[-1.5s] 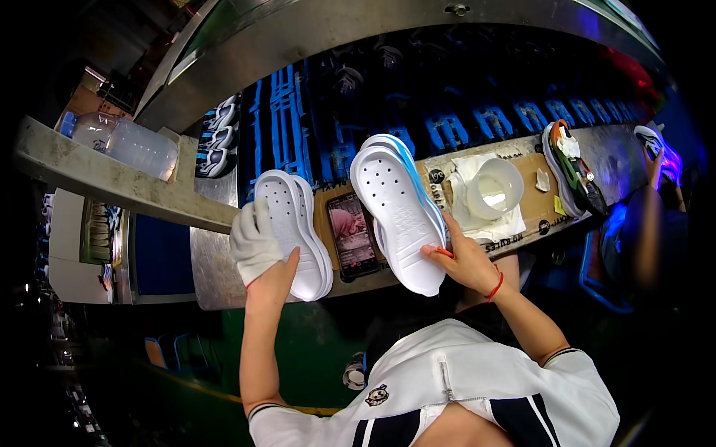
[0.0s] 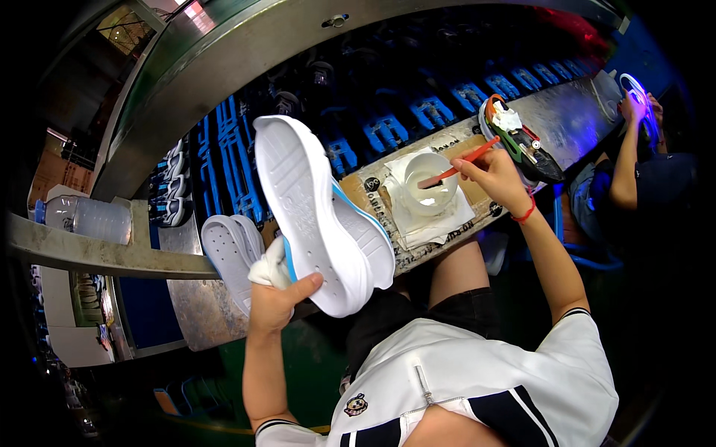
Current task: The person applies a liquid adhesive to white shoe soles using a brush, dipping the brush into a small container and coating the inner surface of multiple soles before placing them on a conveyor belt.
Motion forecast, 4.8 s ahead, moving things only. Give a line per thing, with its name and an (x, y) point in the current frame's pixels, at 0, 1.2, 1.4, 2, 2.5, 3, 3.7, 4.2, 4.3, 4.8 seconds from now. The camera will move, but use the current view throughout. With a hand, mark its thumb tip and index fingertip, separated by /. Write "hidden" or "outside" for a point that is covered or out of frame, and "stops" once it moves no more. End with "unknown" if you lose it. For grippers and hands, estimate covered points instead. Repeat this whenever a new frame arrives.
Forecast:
orange-handled brush: (459, 164) (442, 171) (421, 186) (451, 164) (447, 165) (444, 161) (443, 162) (435, 241) (432, 255) (436, 125)
white sole with blue stripe: (310, 215) (383, 271) (385, 272) (379, 248) (386, 255) (388, 258) (385, 249) (333, 209) (316, 206) (380, 251)
left hand: (321, 277)/(309, 233) (346, 263)/(392, 258) (348, 258)/(398, 261) (342, 255)/(397, 244) (351, 257)/(399, 250) (349, 257)/(402, 252) (345, 252)/(393, 241) (314, 230)/(339, 207) (304, 230)/(327, 206) (344, 256)/(396, 244)
right hand: (458, 165)/(458, 167) (451, 161)/(439, 164) (418, 195)/(411, 196) (455, 166)/(448, 163) (458, 160)/(445, 163) (455, 149)/(445, 151) (453, 155)/(442, 159) (439, 241)/(430, 235) (437, 256)/(428, 250) (439, 120)/(429, 124)

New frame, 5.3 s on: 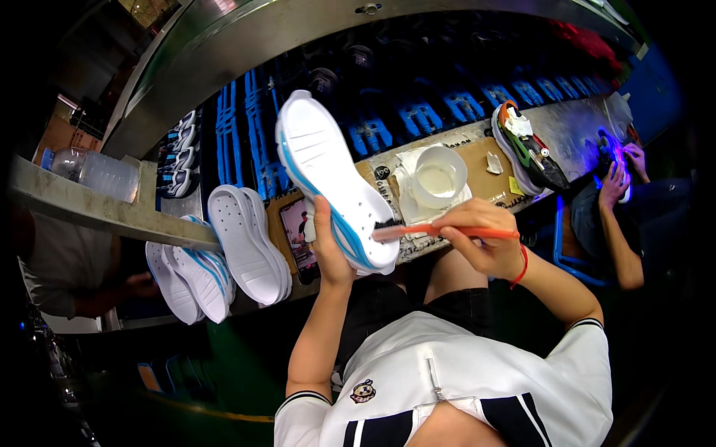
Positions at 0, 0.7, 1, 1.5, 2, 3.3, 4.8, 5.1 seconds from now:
orange-handled brush: (444, 230) (452, 142) (449, 236) (466, 172) (500, 194) (466, 166) (460, 200) (469, 149)
white sole with blue stripe: (335, 184) (388, 223) (342, 195) (388, 197) hidden hidden hidden hidden
white sole with blue stripe: (338, 197) (338, 197) (338, 197) (338, 197) (338, 197) (355, 223) (385, 210) (401, 226)
left hand: (317, 199)/(347, 181) (350, 227)/(399, 218) (325, 214)/(346, 192) (361, 220)/(385, 201) outside (312, 257)/(356, 238) (354, 226)/(386, 213) (364, 235)/(405, 228)
right hand: (449, 230)/(440, 221) (462, 137)/(451, 138) (455, 235)/(448, 232) (484, 163)/(466, 166) (516, 186)/(501, 186) (468, 159)/(466, 165) (462, 202)/(454, 196) (477, 148)/(464, 150)

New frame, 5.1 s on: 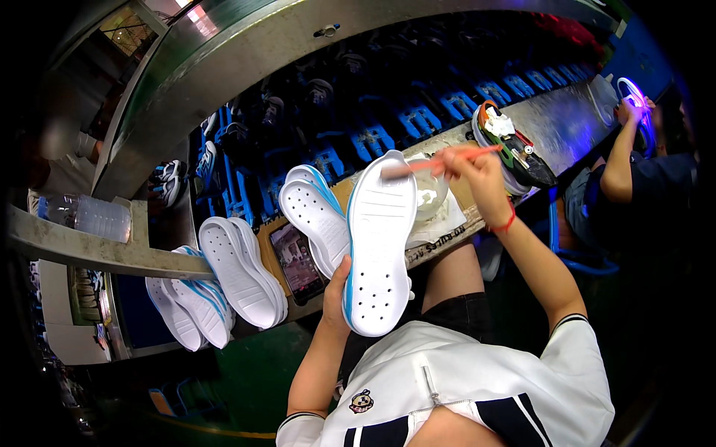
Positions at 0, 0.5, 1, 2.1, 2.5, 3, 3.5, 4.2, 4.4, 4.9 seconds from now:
orange-handled brush: (442, 161) (446, 150) (429, 246) (433, 208) (444, 250) (441, 153) (488, 149) (465, 195) (449, 170) (441, 174)
white sole with blue stripe: (379, 244) (376, 241) (326, 207) (344, 213) (330, 204) (383, 254) outside hidden hidden hidden
white sole with blue stripe: (318, 226) (318, 226) (318, 226) (318, 226) (318, 226) (318, 226) (318, 226) (336, 217) (307, 201) (338, 245)
left hand: (343, 257)/(385, 245) (345, 254)/(386, 241) (314, 229)/(339, 208) (330, 227)/(360, 208) (329, 225)/(342, 206) (352, 271)/(395, 257) outside (304, 233)/(308, 186) (308, 246)/(306, 215) (295, 278)/(332, 253)
right hand: (450, 159)/(437, 162) (449, 150)/(441, 145) (435, 247)/(426, 242) (437, 209)/(430, 203) (445, 250)/(435, 247) (453, 134)/(439, 140) (506, 141)/(488, 142) (478, 187)/(464, 188) (451, 164)/(443, 167) (441, 167)/(440, 173)

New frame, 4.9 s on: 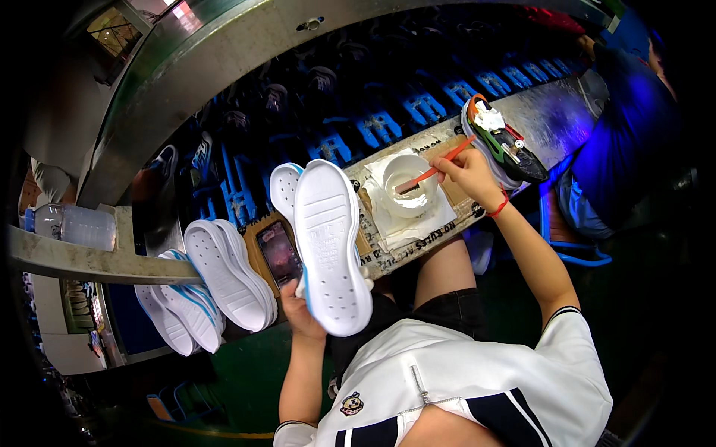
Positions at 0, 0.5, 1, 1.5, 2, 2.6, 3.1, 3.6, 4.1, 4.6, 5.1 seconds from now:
orange-handled brush: (436, 169) (410, 176) (429, 146) (424, 227) (427, 149) (413, 239) (410, 152) (400, 241) (403, 186) (447, 136) (463, 198)
white sole with blue stripe: (332, 247) (367, 268) (366, 260) (350, 232) (371, 250) (331, 220) (358, 242) (304, 219) (334, 238) hidden hidden
white sole with blue stripe: (288, 196) (288, 196) (288, 196) (288, 196) (288, 196) (288, 196) (288, 196) (288, 196) (288, 196) (288, 196) (311, 233)
left hand: (289, 282)/(326, 254) (328, 268)/(382, 268) (325, 259)/(386, 255) (319, 248)/(358, 227) (337, 257)/(389, 250) (310, 232)/(336, 209) (324, 249)/(374, 234) (290, 233)/(311, 208) (328, 251)/(351, 226) outside (301, 210)/(316, 201)
right hand: (436, 162)/(435, 168) (410, 175)/(401, 173) (428, 150)/(423, 146) (429, 229)/(417, 226) (433, 140)/(421, 145) (418, 240)/(410, 236) (417, 142)/(405, 146) (406, 246)/(397, 237) (414, 174)/(401, 181) (468, 135)/(449, 131) (480, 193)/(464, 192)

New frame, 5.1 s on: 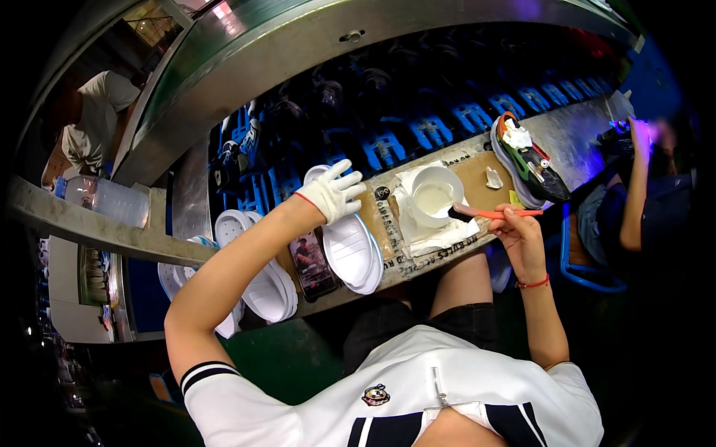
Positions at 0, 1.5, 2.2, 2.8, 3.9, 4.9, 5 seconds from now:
orange-handled brush: (496, 213) (446, 185) (466, 172) (468, 159) (428, 247) (420, 247) (420, 221)
white sole with blue stripe: (346, 231) (389, 262) (395, 248) (397, 251) (357, 218) (341, 221) (359, 232)
left hand: (338, 208)/(353, 202) (353, 267)/(397, 267) (356, 258)/(402, 253) (361, 262)/(408, 256) (334, 236)/(363, 219) (318, 248)/(343, 224) (333, 258)/(365, 235)
right hand: (512, 210)/(497, 208) (452, 181)/(442, 181) (468, 175)/(463, 169) (479, 153)/(466, 152) (437, 241)/(428, 242) (430, 234)/(418, 241) (427, 207)/(419, 219)

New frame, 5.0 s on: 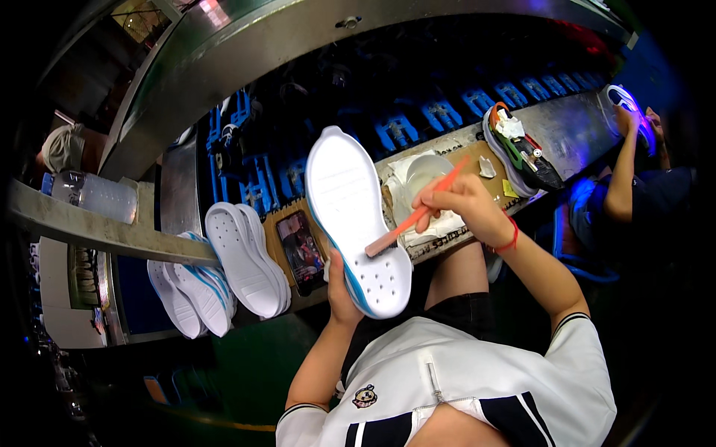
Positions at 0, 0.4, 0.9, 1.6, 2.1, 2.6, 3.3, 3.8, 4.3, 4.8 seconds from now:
orange-handled brush: (420, 211) (459, 98) (505, 192) (456, 162) (464, 165) (395, 223) (443, 227) (458, 144) (439, 227) (440, 142)
white sole with blue stripe: (357, 223) (391, 226) hidden hidden hidden hidden hidden hidden hidden hidden
white sole with blue stripe: (348, 209) (348, 209) (348, 209) (333, 202) (350, 246) (380, 269) (375, 225) (391, 243) (358, 204) (384, 233)
left hand: (329, 251)/(361, 227) (351, 262)/(386, 236) (408, 143)/(429, 95) (329, 248)/(330, 215) (321, 271)/(355, 248) (348, 250)/(397, 261) (343, 237)/(390, 228) (357, 251)/(405, 247) (337, 221)/(361, 204) (354, 245)/(397, 233)
right hand: (427, 196)/(418, 209) (477, 92)/(458, 90) (520, 185)/(504, 186) (457, 158)/(455, 162) (471, 155)/(462, 164) (395, 238)/(385, 234) (446, 223)/(436, 223) (462, 139)/(454, 140) (441, 228)/(434, 223) (447, 132)/(437, 138)

